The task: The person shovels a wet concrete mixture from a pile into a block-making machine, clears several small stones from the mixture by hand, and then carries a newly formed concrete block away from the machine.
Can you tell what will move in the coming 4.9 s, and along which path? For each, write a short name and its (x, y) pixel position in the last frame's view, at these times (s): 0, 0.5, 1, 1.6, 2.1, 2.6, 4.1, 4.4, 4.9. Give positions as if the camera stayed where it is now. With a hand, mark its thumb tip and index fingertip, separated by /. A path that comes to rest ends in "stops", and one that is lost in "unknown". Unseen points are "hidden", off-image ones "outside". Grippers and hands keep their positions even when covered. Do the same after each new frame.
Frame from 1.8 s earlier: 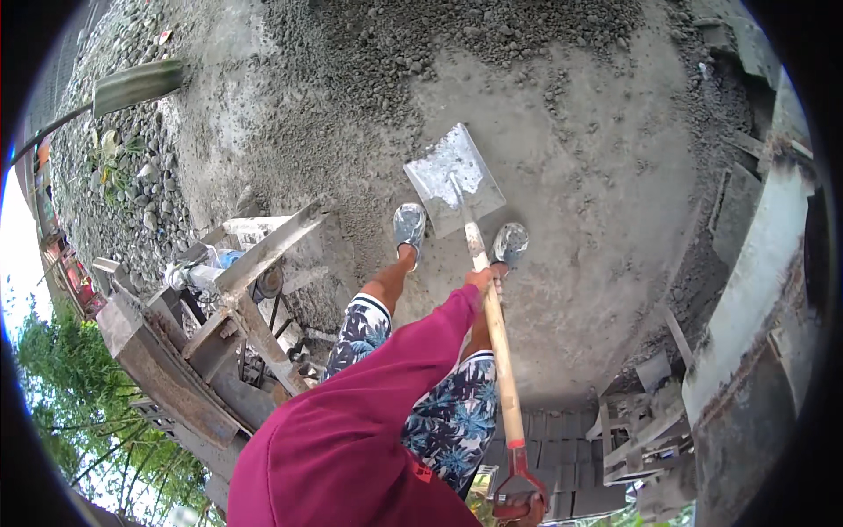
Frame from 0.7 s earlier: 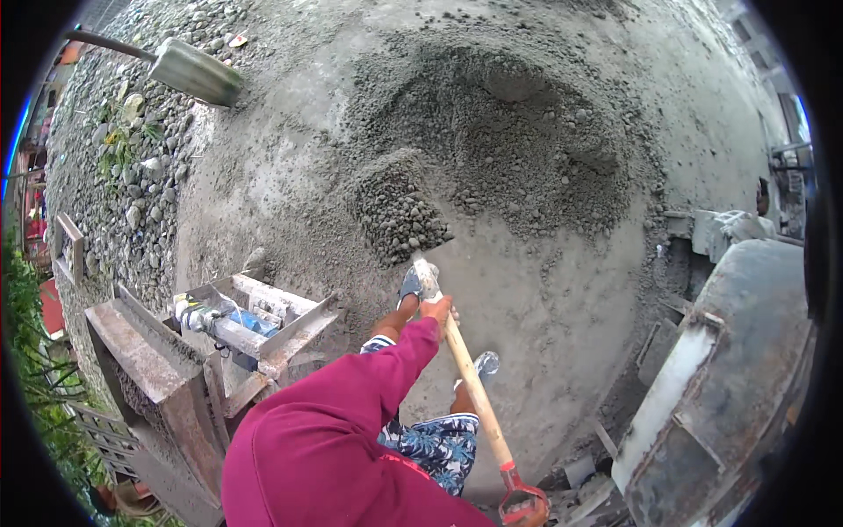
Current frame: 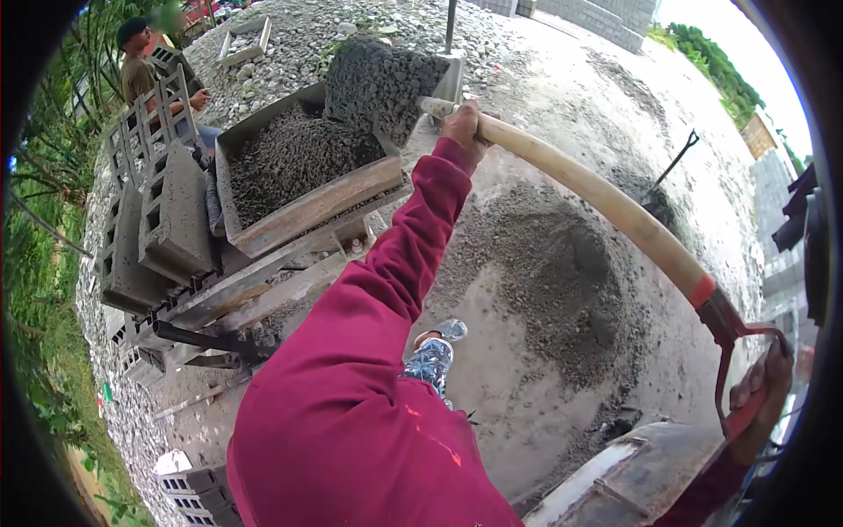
shovel with wooden shaft and red handle: (553, 161) (431, 253) (521, 392) (544, 374) (515, 374) (489, 418) (486, 330) (510, 429) (552, 396)
left hand: (476, 101)/(478, 104) (407, 173)/(410, 179) (538, 369)/(534, 369) (548, 362)/(546, 361) (534, 362)/(532, 361) (505, 400)/(502, 400) (494, 285)/(487, 282) (525, 413)/(520, 412) (550, 388)/(548, 387)
right hand: (782, 347)/(770, 351) (512, 435)/(528, 435) outside/(443, 525) (503, 448)/(504, 445) (450, 451)/(445, 451) outside (522, 470)/(518, 468) outside (520, 475)/(517, 473)

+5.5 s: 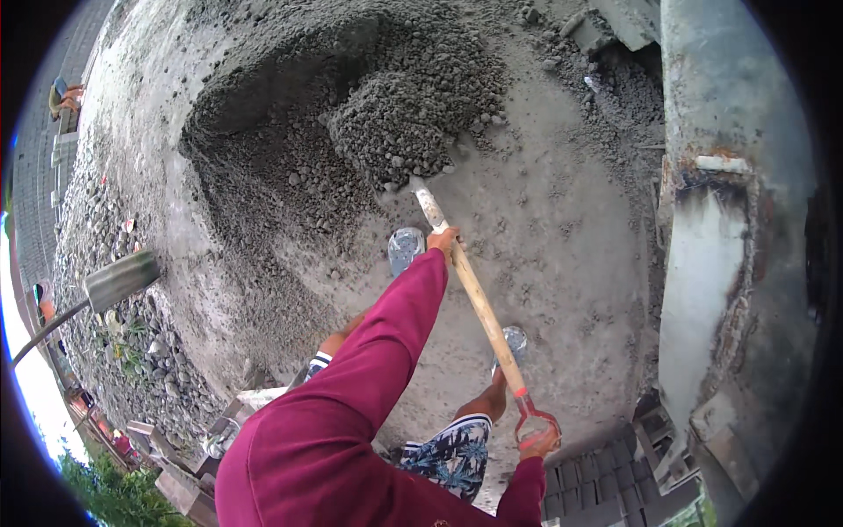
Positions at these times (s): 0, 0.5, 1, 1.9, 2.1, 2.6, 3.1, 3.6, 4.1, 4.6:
shovel with wooden shaft and red handle: (464, 270) (435, 438) outside outside (307, 460) (454, 313) (392, 258) (498, 419) outside outside
left hand: (457, 231)/(456, 230) (403, 388)/(404, 387) (157, 514)/(161, 508) outside/(171, 520) (235, 418)/(242, 416) (445, 265)/(443, 269) (363, 220)/(363, 223) (473, 371)/(473, 374) outside outside
right hand: (553, 424)/(546, 421) (630, 514)/(621, 510) unknown

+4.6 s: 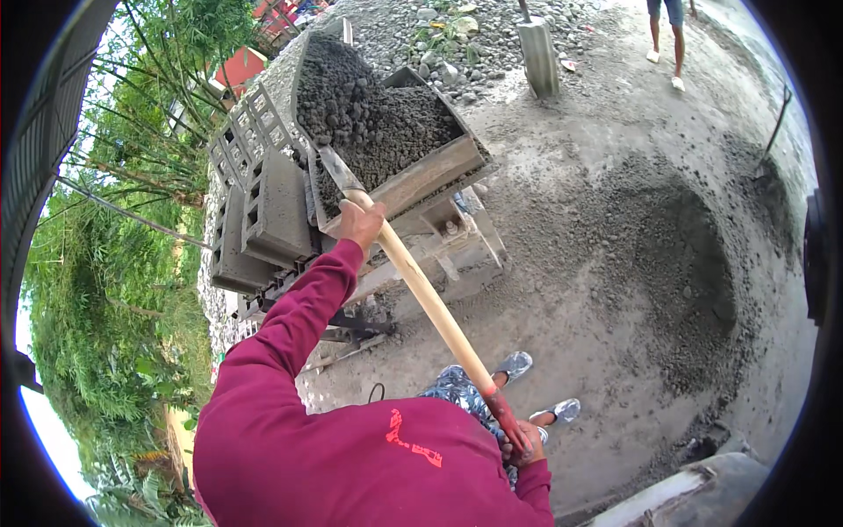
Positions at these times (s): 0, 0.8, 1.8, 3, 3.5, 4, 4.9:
shovel with wooden shaft and red handle: (402, 261) (678, 371) (647, 297) (438, 220) (691, 185) (792, 218) (648, 310)
left hand: (388, 205)/(374, 205) (631, 328)/(627, 326) (627, 301)/(624, 303) (416, 109)/(430, 108) (619, 104)/(652, 127) (745, 224)/(738, 230) (419, 479)/(423, 481)
right hand: (517, 422)/(510, 428) (564, 512)/(565, 511) (604, 430)/(599, 432) (614, 502)/(639, 494) unknown

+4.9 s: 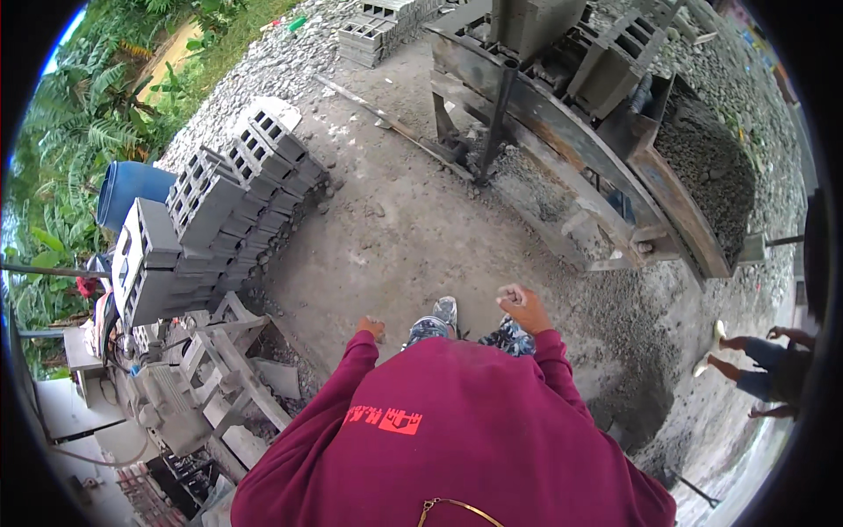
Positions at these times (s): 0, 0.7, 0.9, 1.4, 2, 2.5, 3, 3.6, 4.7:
grey three-hole concrete block: (615, 59) (615, 59) (615, 59) (615, 59) (615, 59) (641, 93) (626, 131) (636, 72) (599, 12)
left hand: (380, 321)/(378, 322) (307, 183)/(308, 185) (302, 126)/(303, 132) (362, 42)/(357, 45) outside (658, 45)/(647, 62) (629, 81)/(632, 90) (636, 29)/(644, 36) outside
right hand: (502, 302)/(507, 292) (393, 96)/(400, 97) (361, 44)/(367, 47) outside/(433, 2) outside (600, 122)/(599, 132) (567, 143)/(577, 148) (554, 89)/(568, 97) (510, 24)/(526, 25)

